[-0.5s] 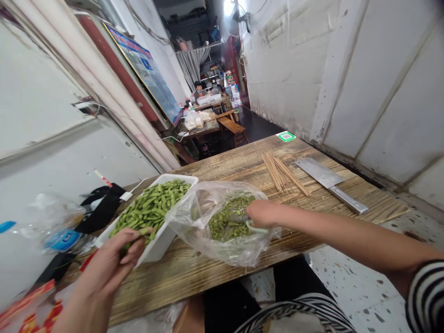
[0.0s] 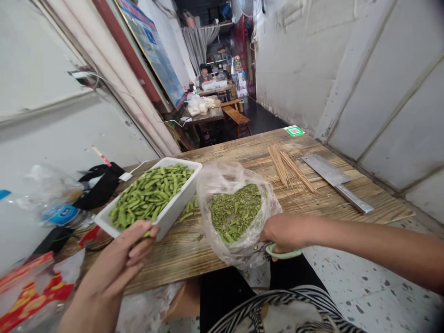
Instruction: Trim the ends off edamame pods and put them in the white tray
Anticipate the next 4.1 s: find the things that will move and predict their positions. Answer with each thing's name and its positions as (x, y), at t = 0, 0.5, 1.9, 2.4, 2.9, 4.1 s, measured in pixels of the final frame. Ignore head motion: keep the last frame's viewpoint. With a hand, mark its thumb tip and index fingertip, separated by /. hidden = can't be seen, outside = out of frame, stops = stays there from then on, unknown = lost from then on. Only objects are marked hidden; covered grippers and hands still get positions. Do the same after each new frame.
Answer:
scissors with pale green handles: (275, 249) (271, 233) (272, 262) (278, 265) hidden (286, 252)
left hand: (156, 223)/(153, 235) (134, 189)/(135, 193) (219, 238)/(226, 236) (229, 226)/(229, 228) (233, 215)/(235, 214) (248, 222)/(243, 220)
right hand: (274, 252)/(268, 247) (277, 231)/(272, 232) (282, 267)/(276, 260) (285, 269)/(278, 259) unknown

